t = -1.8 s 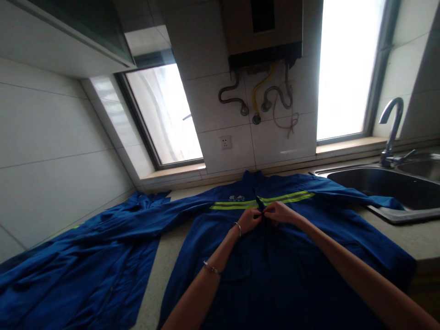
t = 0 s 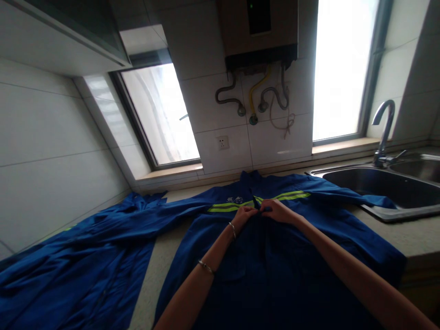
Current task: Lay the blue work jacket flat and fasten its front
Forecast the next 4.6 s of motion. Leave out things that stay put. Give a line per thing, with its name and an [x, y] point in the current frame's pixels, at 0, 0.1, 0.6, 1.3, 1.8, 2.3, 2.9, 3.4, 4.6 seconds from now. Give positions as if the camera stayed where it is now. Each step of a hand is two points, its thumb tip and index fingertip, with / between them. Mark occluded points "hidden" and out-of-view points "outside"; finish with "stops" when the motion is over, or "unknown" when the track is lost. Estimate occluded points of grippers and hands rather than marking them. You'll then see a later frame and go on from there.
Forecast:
left hand: [259, 212]/[259, 213] [258, 211]/[259, 213] [260, 212]/[259, 215] [255, 217]/[252, 207] [254, 213]/[250, 204] [253, 213]/[251, 205] [248, 214]/[249, 213] [264, 253]/[264, 248] [264, 246]/[266, 249]
right hand: [262, 215]/[260, 214] [262, 214]/[260, 214] [263, 212]/[260, 212] [267, 205]/[265, 198] [264, 207]/[266, 199] [259, 233]/[261, 235] [265, 255]/[272, 249] [274, 244]/[277, 248] [272, 240]/[265, 240]

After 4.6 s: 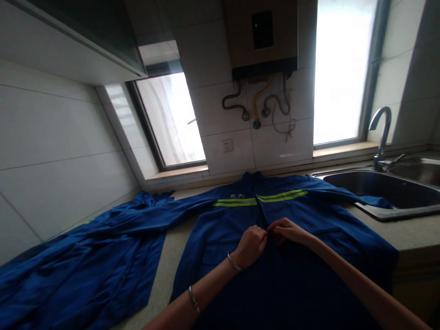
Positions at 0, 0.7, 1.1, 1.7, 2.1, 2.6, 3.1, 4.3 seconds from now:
left hand: [266, 237]/[268, 241] [265, 236]/[265, 230] [269, 238]/[261, 226] [266, 241]/[267, 235] [267, 238]/[269, 244] [270, 243]/[274, 244] [270, 244]/[270, 247] [266, 239]/[268, 234]
right hand: [273, 232]/[267, 233] [274, 239]/[268, 233] [273, 239]/[268, 233] [273, 238]/[276, 238] [275, 239]/[271, 235] [275, 239]/[272, 236] [276, 239]/[271, 238] [270, 236]/[269, 234]

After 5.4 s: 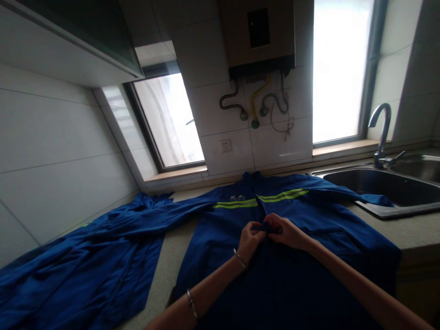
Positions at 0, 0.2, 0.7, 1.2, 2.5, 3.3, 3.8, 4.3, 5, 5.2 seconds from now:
left hand: [266, 234]/[262, 227] [267, 234]/[262, 228] [265, 236]/[258, 231] [269, 237]/[261, 229] [267, 238]/[271, 243] [267, 238]/[267, 234] [269, 237]/[260, 232] stops
right hand: [271, 237]/[264, 224] [271, 237]/[266, 223] [274, 232]/[268, 230] [270, 232]/[270, 234] [271, 233]/[271, 234] [270, 233]/[269, 233] [270, 234]/[269, 234] [270, 234]/[267, 228] [273, 242]/[264, 227] [275, 242]/[264, 226]

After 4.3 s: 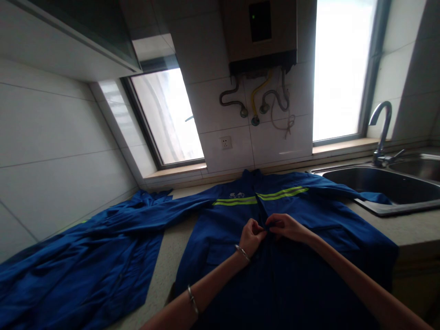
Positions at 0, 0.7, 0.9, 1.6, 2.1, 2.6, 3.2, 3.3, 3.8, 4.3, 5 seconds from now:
left hand: [267, 234]/[259, 229] [266, 233]/[258, 228] [266, 232]/[257, 228] [265, 231]/[258, 226] [266, 233]/[266, 231] [268, 236]/[263, 225] [267, 230]/[258, 225] [267, 229]/[260, 226] [255, 228]/[254, 215] unknown
right hand: [270, 231]/[267, 225] [273, 239]/[264, 224] [274, 239]/[264, 222] [272, 236]/[267, 221] [273, 231]/[269, 216] [273, 232]/[269, 224] [270, 232]/[266, 226] [269, 229]/[265, 223] [267, 214]/[266, 206] [266, 211]/[264, 203] [291, 307]/[284, 307]

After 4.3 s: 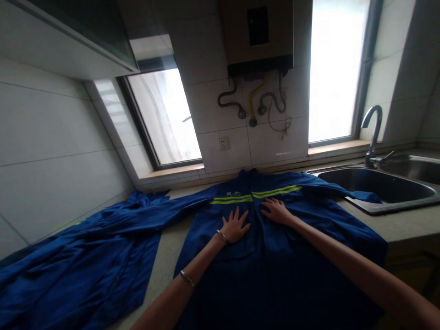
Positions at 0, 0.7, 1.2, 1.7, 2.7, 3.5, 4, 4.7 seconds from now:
blue work jacket with yellow stripes: [261, 233] [263, 240] [266, 245] [269, 244] [272, 243] stops
right hand: [264, 211]/[262, 203] [288, 303]/[281, 303] [314, 291]/[317, 291] [322, 274]/[315, 269] [301, 279]/[292, 263] [297, 271]/[290, 264] [302, 274]/[293, 260] [299, 263]/[287, 254]

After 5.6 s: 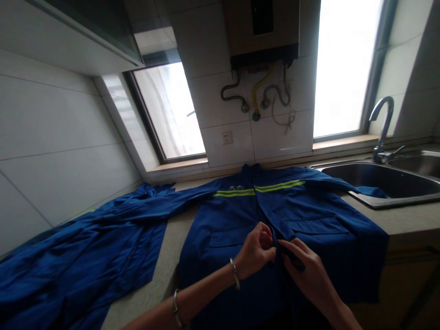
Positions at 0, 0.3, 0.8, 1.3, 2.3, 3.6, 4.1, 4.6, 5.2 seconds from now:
left hand: [278, 251]/[271, 238] [276, 251]/[271, 237] [280, 248]/[272, 231] [279, 248]/[268, 235] [272, 236]/[266, 227] [287, 293]/[286, 268] [281, 304]/[284, 296] [254, 286]/[259, 291] [290, 310]/[300, 297]
right hand: [285, 255]/[277, 242] [285, 251]/[279, 243] [286, 250]/[281, 248] [285, 252]/[280, 252] [282, 249]/[284, 240] [321, 259]/[310, 246] [338, 317]/[330, 311] unknown

